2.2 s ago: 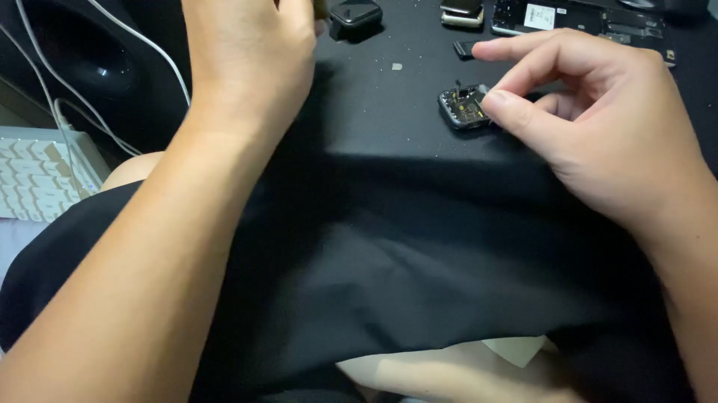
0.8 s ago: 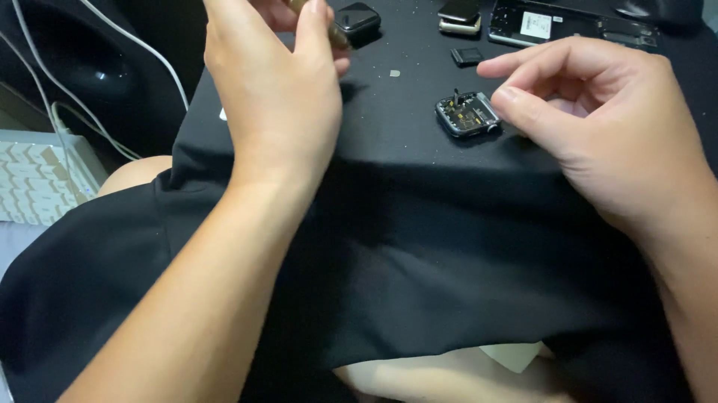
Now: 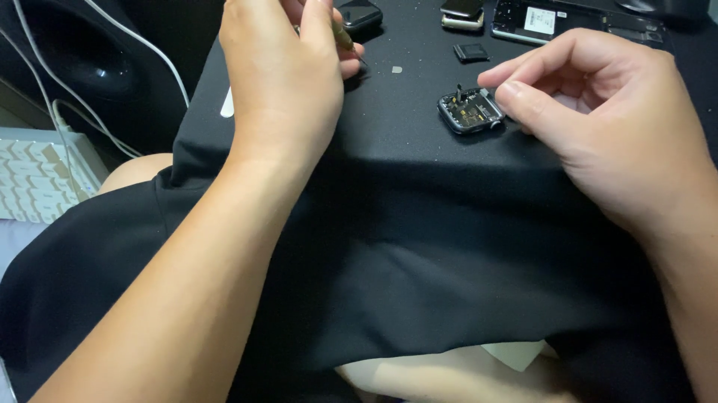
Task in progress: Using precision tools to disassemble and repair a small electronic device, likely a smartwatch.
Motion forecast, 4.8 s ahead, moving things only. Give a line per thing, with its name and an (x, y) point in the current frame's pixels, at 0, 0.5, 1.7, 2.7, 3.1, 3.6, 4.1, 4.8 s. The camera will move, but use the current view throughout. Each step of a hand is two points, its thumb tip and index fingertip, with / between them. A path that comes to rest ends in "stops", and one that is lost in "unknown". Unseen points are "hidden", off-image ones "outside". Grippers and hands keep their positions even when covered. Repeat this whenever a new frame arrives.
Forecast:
brass precision screwdriver with red band: (335, 27) (335, 27) (444, 23) (452, 29) (451, 27) (450, 25) (444, 22) (440, 24)
left hand: outside/(331, 9) (328, 3)/(322, 1) (433, 6)/outside (446, 17)/outside (444, 10)/outside (441, 15)/outside (443, 16)/outside (431, 22)/(456, 2)
right hand: (498, 93)/(512, 96) (513, 75)/(508, 84) (512, 78)/(507, 80) (492, 89)/(505, 78) (491, 90)/(504, 79) (494, 88)/(506, 81) (490, 94)/(500, 83) (492, 89)/(502, 87)

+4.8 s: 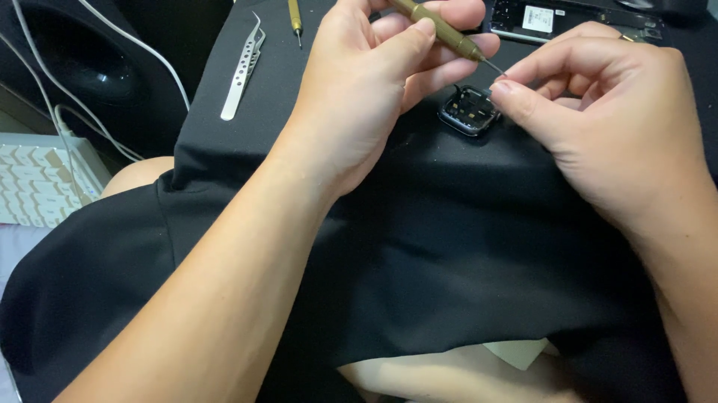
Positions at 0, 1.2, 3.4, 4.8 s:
brass precision screwdriver with red band: (440, 27) (436, 28) (377, 10) (350, 42)
left hand: (431, 25)/(455, 5) (435, 24)/(462, 6) outside (371, 24)/(342, 31)
right hand: (492, 90)/(502, 88) (488, 98)/(504, 82) (467, 139)/(474, 90) (465, 141)/(477, 97)

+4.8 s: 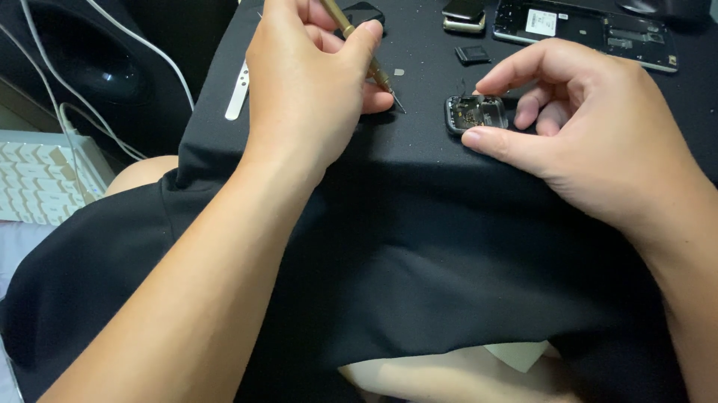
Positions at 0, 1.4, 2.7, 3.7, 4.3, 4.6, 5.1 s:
brass precision screwdriver with red band: (356, 43) (389, 29) (431, 55) (427, 41) (446, 38) (449, 36) (441, 31)
left hand: (376, 25)/(348, 31) outside outside/(413, 34) (446, 3)/(402, 44) (462, 18)/(431, 29) (463, 17)/(436, 21) (443, 12)/(423, 12)
right hand: (469, 142)/(481, 98) (467, 148)/(501, 98) (463, 145)/(469, 120) stops

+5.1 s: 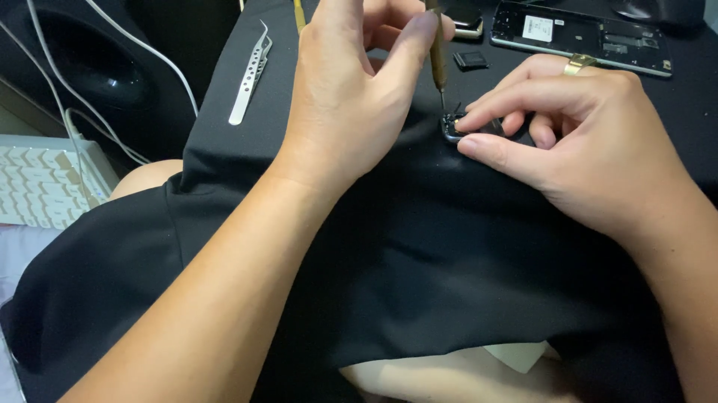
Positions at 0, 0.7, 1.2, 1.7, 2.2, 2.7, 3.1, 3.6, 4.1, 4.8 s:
brass precision screwdriver with red band: (435, 40) (437, 44) (422, 52) (441, 48) (442, 42) (448, 34) (439, 29) (442, 32) (437, 34) (391, 19)
left hand: (438, 22)/(418, 22) (436, 12)/(437, 7) (426, 28)/(395, 26) (440, 32)/(434, 18) (458, 37)/(428, 23) (466, 46)/(436, 17) (465, 43)/outside (449, 42)/(432, 0) (445, 44)/(416, 23) (406, 16)/outside
right hand: (462, 147)/(462, 128) (465, 146)/(462, 128) (478, 143)/(485, 97) (479, 140)/(482, 101) (481, 140)/(485, 102) (483, 139)/(487, 105) (482, 140)/(484, 105) (483, 140)/(484, 104) (482, 143)/(482, 104) (563, 59)/(590, 12)

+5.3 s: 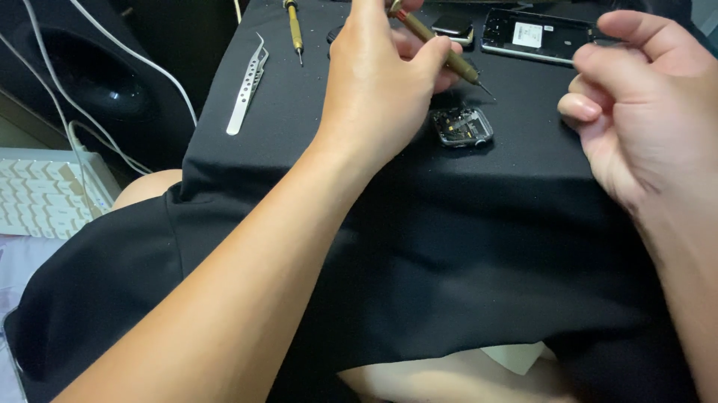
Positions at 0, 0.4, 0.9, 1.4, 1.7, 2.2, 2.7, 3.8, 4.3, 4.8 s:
brass precision screwdriver with red band: (438, 45) (390, 44) (395, 60) (398, 62) (398, 62) (398, 63) (398, 63) (377, 48) stops
left hand: (447, 43)/(426, 9) (393, 36)/(362, 6) (398, 60)/(371, 18) (401, 61)/(375, 21) (399, 61)/(375, 22) (399, 62)/(375, 23) (396, 64)/(373, 23) (369, 47)/(336, 8) stops
right hand: (576, 59)/(602, 26) (496, 92)/(497, 69) (471, 108)/(475, 93) (468, 110)/(480, 104) (470, 109)/(481, 103) (468, 110)/(479, 103) (469, 110)/(479, 103) (461, 144)/(478, 77) (449, 170)/(448, 106) (448, 164)/(449, 115)

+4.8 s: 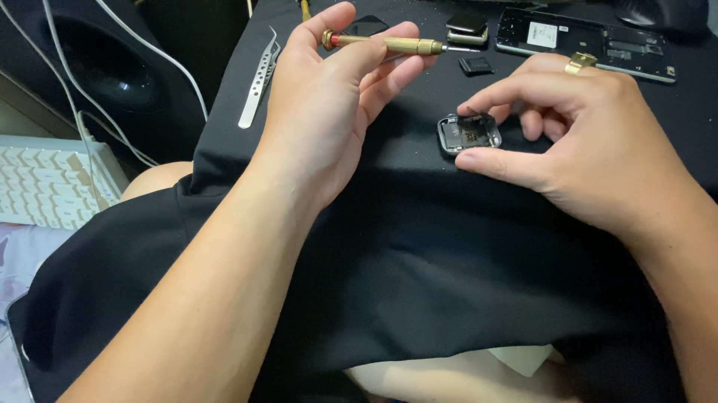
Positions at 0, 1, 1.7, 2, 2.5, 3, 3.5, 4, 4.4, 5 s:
brass precision screwdriver with red band: (393, 45) (391, 45) (378, 40) (378, 40) (378, 41) (379, 41) (378, 45) (369, 48) stops
left hand: (390, 45)/(353, 6) (383, 44)/(353, 10) (363, 25)/(331, 15) (358, 27)/(329, 12) (362, 29)/(334, 14) (364, 29)/(335, 12) (362, 31)/(335, 6) (351, 32)/(338, 1) (350, 32)/(341, 2) (351, 31)/outside
right hand: (462, 165)/(465, 116) (474, 125)/(488, 132) (470, 126)/(486, 130) (465, 154)/(492, 112) (488, 151)/(508, 82) (491, 147)/(518, 82) (491, 148)/(514, 84) (489, 144)/(517, 91) (483, 148)/(504, 95) (470, 157)/(495, 87)

